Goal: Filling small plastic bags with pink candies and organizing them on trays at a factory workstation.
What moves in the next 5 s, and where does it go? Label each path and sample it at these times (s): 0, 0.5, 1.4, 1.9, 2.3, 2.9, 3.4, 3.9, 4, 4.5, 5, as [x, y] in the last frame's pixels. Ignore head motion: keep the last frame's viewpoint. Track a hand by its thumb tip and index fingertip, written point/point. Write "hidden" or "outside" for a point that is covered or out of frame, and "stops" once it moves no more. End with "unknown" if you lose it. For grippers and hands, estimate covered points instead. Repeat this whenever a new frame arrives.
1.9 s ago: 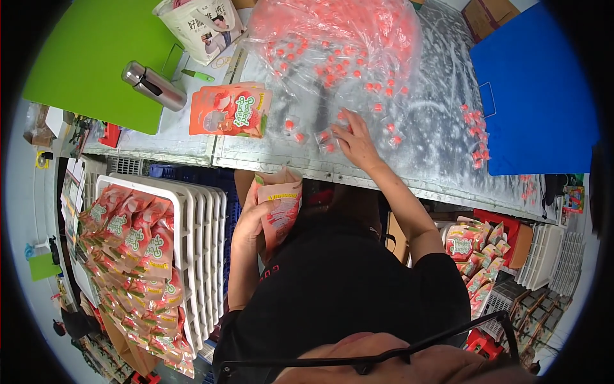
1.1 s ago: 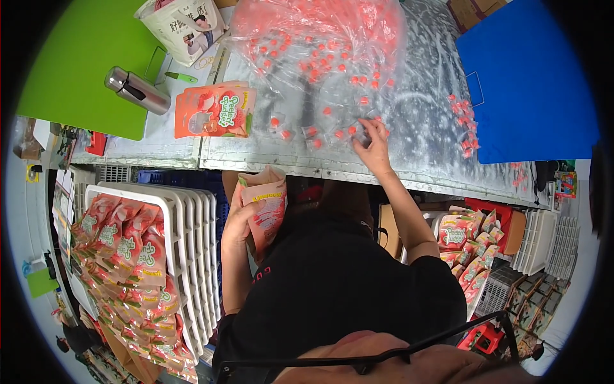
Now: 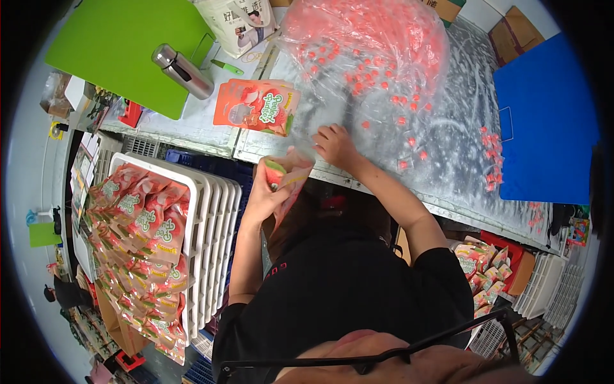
pink printed candy pouch: [288, 182] [305, 152] [304, 150] [299, 158] [297, 159] [304, 158] [300, 156] [299, 156] [308, 157] [332, 148] [334, 148]
handful of wrapped pink candies: [327, 142] [342, 130] hidden hidden hidden hidden hidden hidden hidden hidden hidden
handful of wrapped pink candies: hidden hidden [362, 85] [366, 137] [366, 136] [367, 142] [368, 139] [352, 133] [356, 140] [366, 133] [356, 132]
left hand: [290, 185]/[279, 158] [323, 164]/[306, 136] [314, 159]/[291, 136] [312, 165]/[285, 141] [311, 167]/[284, 144] [316, 167]/[293, 144] [313, 165]/[288, 142] [311, 168]/[286, 143] [319, 169]/[295, 144] [346, 167]/[330, 135] [342, 166]/[331, 136]
right hand: [315, 152]/[315, 139] [344, 107]/[337, 110] [344, 99]/[349, 82] [379, 126]/[375, 114] [360, 143]/[368, 122] [356, 163]/[360, 148] [355, 167]/[367, 141] [339, 141]/[341, 125] [344, 144]/[344, 133] [381, 109]/[373, 107] [359, 112]/[350, 109]

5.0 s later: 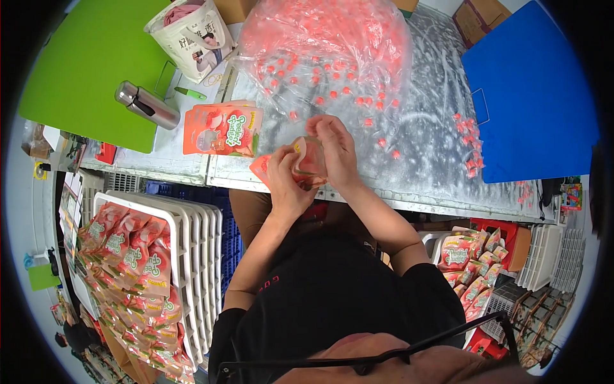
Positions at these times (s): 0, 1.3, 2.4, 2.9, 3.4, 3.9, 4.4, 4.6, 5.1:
pink printed candy pouch: [301, 163] [286, 179] [312, 162] [295, 154] [285, 165] [294, 181] [307, 184] stops
handful of wrapped pink candies: hidden [350, 157] [327, 143] hidden hidden hidden hidden hidden hidden
left hand: [313, 179]/[295, 153] [299, 187]/[271, 167] [323, 174]/[300, 144] [327, 159]/[284, 138] [307, 180]/[294, 135] [319, 179]/[306, 145] [300, 167]/[291, 161] [290, 161]/[291, 158] [288, 162]/[292, 156]
right hand: [320, 124]/[310, 123] [339, 161]/[353, 136] [345, 116]/[331, 117] [311, 150]/[308, 139] [314, 173]/[307, 164] [329, 177]/[326, 180] [326, 149]/[325, 147] [329, 146]/[325, 145] [329, 153]/[325, 155]

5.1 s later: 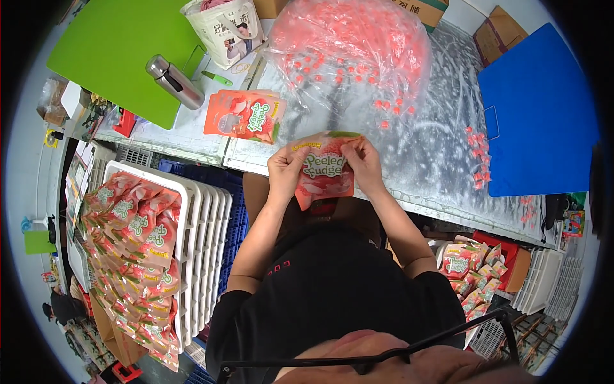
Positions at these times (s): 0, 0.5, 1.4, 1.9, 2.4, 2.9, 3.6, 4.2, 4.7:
pink printed candy pouch: [325, 168] [328, 170] [369, 190] [454, 273] [463, 317] [477, 315] hidden hidden hidden
pink printed candy pouch: [246, 116] [246, 116] [246, 116] [246, 116] [246, 116] [246, 116] [256, 112] [277, 130] [280, 139]
left hand: [306, 148]/[310, 144] [314, 153]/[318, 148] [329, 153]/[343, 157] [396, 211]/[405, 213] [280, 113]/[267, 99] [258, 121]/[244, 120] [274, 124]/[272, 124] [285, 133]/[285, 133] [289, 162]/[288, 160]
right hand: [345, 145]/[341, 147] [341, 147]/[335, 142] [382, 165]/[379, 161] [461, 249]/[460, 242] [455, 305]/[462, 302] [471, 228]/[480, 223] [312, 150]/[306, 140] [292, 151]/[293, 145] [295, 163]/[296, 160]

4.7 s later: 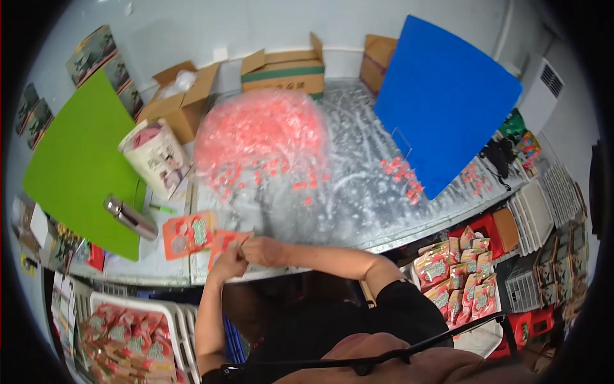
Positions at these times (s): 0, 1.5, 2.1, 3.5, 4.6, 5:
pink printed candy pouch: [228, 247] [249, 261] [236, 274] [249, 294] [241, 291] [240, 280]
handful of wrapped pink candies: hidden [263, 162] [259, 172] [279, 225] [280, 241] [269, 241]
left hand: [246, 264]/[244, 263] [254, 269]/[257, 238] [242, 275]/[231, 254] [256, 296]/[241, 268] [249, 292]/[231, 266] [251, 282]/[231, 258]
right hand: [249, 262]/[249, 259] [254, 232]/[259, 242] [250, 183]/[250, 173] [298, 241]/[296, 227] [278, 253]/[275, 228] [264, 259]/[258, 239]

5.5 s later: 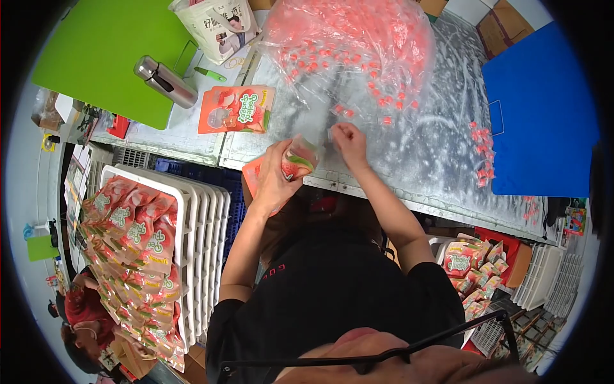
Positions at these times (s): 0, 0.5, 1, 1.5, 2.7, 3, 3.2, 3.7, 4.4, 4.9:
pink printed candy pouch: [293, 163] [311, 152] [294, 155] [290, 162] [310, 148] [315, 144] [315, 139] [294, 145] [288, 164] [278, 164]
handful of wrapped pink candies: [342, 135] [335, 122] hidden hidden hidden hidden hidden hidden hidden hidden
handful of wrapped pink candies: hidden [388, 96] [377, 102] [353, 112] [364, 120] [341, 120] [329, 123] hidden hidden hidden
handful of wrapped pink candies: hidden hidden hidden hidden hidden hidden [304, 61] [305, 66] [356, 130] [359, 133]
left hand: [299, 175]/[289, 139] [317, 168]/[307, 132] [304, 161]/[281, 130] [302, 168]/[277, 138] [315, 164]/[300, 127] [328, 160]/[310, 120] [326, 157]/[308, 117] [310, 157]/[279, 125] [303, 174]/[276, 145] [297, 173]/[264, 146]
right hand: [330, 134]/[332, 133] [334, 117]/[329, 114] [358, 99]/[368, 86] [365, 109]/[361, 94] [357, 108]/[355, 110] [352, 101]/[342, 99] [347, 104]/[332, 100] [299, 76]/[299, 64] [385, 128]/[384, 113] [350, 149]/[358, 130]

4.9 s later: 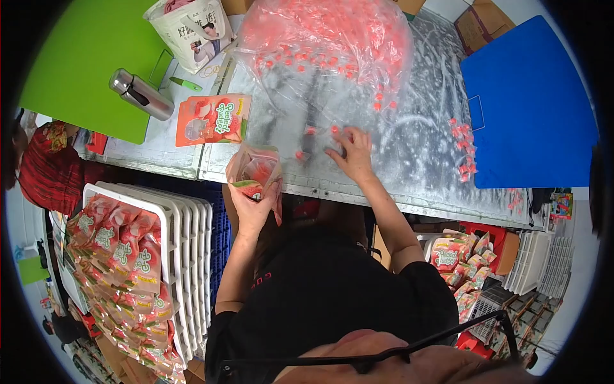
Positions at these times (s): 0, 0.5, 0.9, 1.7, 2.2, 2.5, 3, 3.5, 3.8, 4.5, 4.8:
pink printed candy pouch: [257, 175] [275, 179] [277, 176] [308, 150] [311, 158] [310, 158] [304, 175] [309, 166] [308, 172] [314, 177] [312, 178]
handful of wrapped pink candies: [337, 137] [309, 144] [314, 147] [313, 143] hidden hidden hidden hidden hidden hidden hidden
left hand: [276, 184]/[241, 158] [289, 182]/[253, 156] [292, 182]/[261, 155] [314, 165]/[295, 130] [312, 185]/[283, 123] [311, 181]/[305, 134] [318, 180]/[321, 156] [298, 156]/[300, 148] [294, 157]/[298, 152] [295, 158]/[304, 161] [295, 162]/[299, 158]
right hand: [329, 154]/[335, 133] [298, 157]/[296, 144] [309, 148]/[309, 144] [337, 113]/[322, 116] [341, 168]/[334, 163] [339, 171]/[333, 163] [327, 183]/[326, 181] [331, 150]/[330, 144] [328, 147]/[323, 148] [333, 152]/[329, 149] [335, 154]/[331, 151]

